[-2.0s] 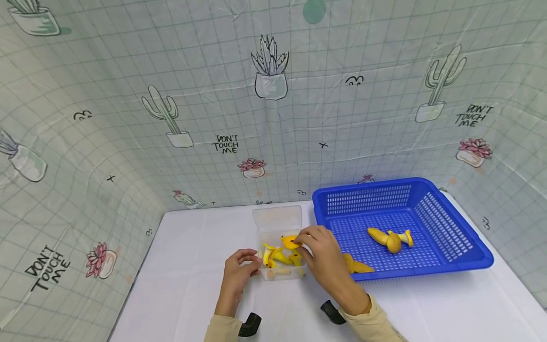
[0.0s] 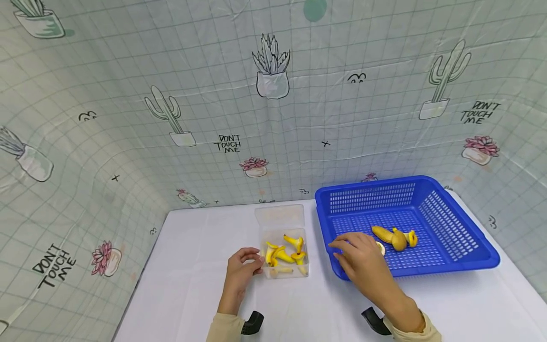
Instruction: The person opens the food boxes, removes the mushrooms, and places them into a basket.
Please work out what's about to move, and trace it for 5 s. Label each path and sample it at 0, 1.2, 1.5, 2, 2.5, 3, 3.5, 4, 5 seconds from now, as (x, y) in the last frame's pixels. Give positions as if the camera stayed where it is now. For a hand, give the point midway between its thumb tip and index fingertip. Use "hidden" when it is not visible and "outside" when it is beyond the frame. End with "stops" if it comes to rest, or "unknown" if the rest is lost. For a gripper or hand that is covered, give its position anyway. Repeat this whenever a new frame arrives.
yellow toy mushroom: (283, 256) (283, 256) (283, 256) (276, 254) (276, 254) (276, 254) (277, 250) (277, 249) (318, 239)
right hand: (334, 249) (279, 249) (277, 251) (279, 252) (279, 253) (281, 253) (277, 243) (281, 245) (321, 240)

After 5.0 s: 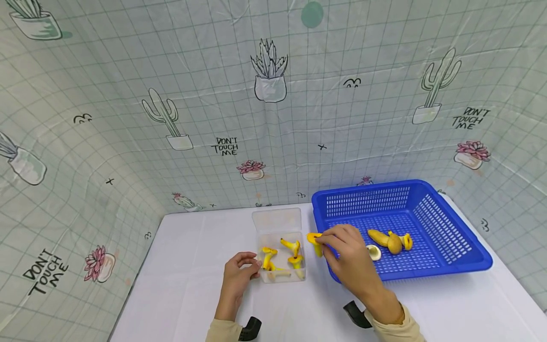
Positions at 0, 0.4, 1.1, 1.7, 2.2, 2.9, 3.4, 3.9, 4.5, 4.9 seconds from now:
yellow toy mushroom: (315, 242) (340, 236) (356, 242) (354, 220) stops
right hand: (319, 243) (345, 236) (358, 231) (325, 243) (303, 248) (292, 249) (278, 251) (272, 249) stops

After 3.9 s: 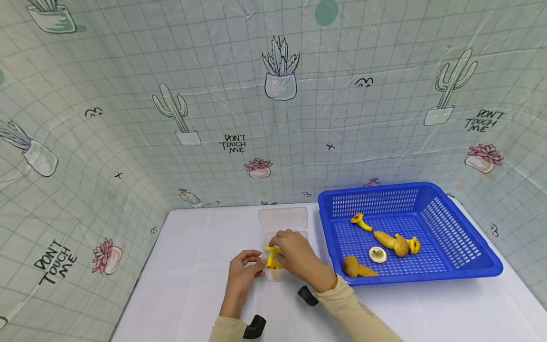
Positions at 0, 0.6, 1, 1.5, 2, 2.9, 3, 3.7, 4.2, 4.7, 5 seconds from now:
yellow toy mushroom: (272, 254) (271, 254) (271, 255) (271, 254) (274, 248) (312, 235) (319, 233) (365, 229) (370, 225) stops
right hand: (277, 248) (277, 248) (278, 250) (277, 247) (280, 242) (320, 230) (327, 229) (352, 223) (324, 236) (305, 245) (300, 247)

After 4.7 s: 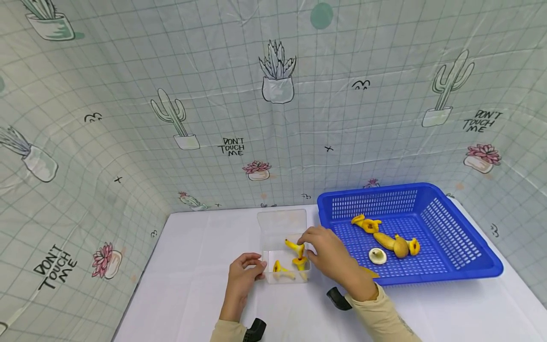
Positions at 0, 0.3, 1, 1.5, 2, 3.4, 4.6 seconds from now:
yellow toy mushroom: (295, 246) (295, 246) (290, 244) (287, 243) hidden (302, 245) (347, 233)
right hand: (304, 247) (299, 249) (299, 249) (298, 251) (296, 252) (306, 256) (323, 250)

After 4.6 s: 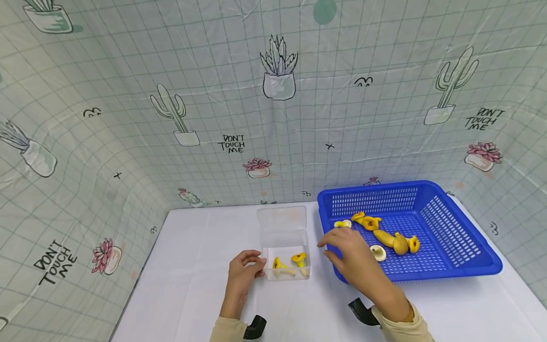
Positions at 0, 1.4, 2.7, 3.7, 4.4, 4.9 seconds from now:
yellow toy mushroom: (281, 266) (278, 264) (282, 251) (361, 251) (367, 242) (367, 242)
right hand: (323, 248) (282, 259) (284, 244) (355, 229) (305, 246) (295, 252)

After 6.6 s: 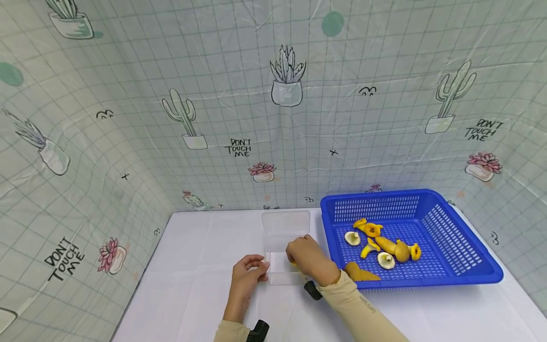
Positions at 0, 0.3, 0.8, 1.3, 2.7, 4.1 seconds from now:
yellow toy mushroom: (295, 265) (293, 265) (287, 258) (291, 260) (332, 249) (370, 263)
right hand: (297, 259) (291, 255) (285, 249) (290, 252) (332, 242) (376, 240)

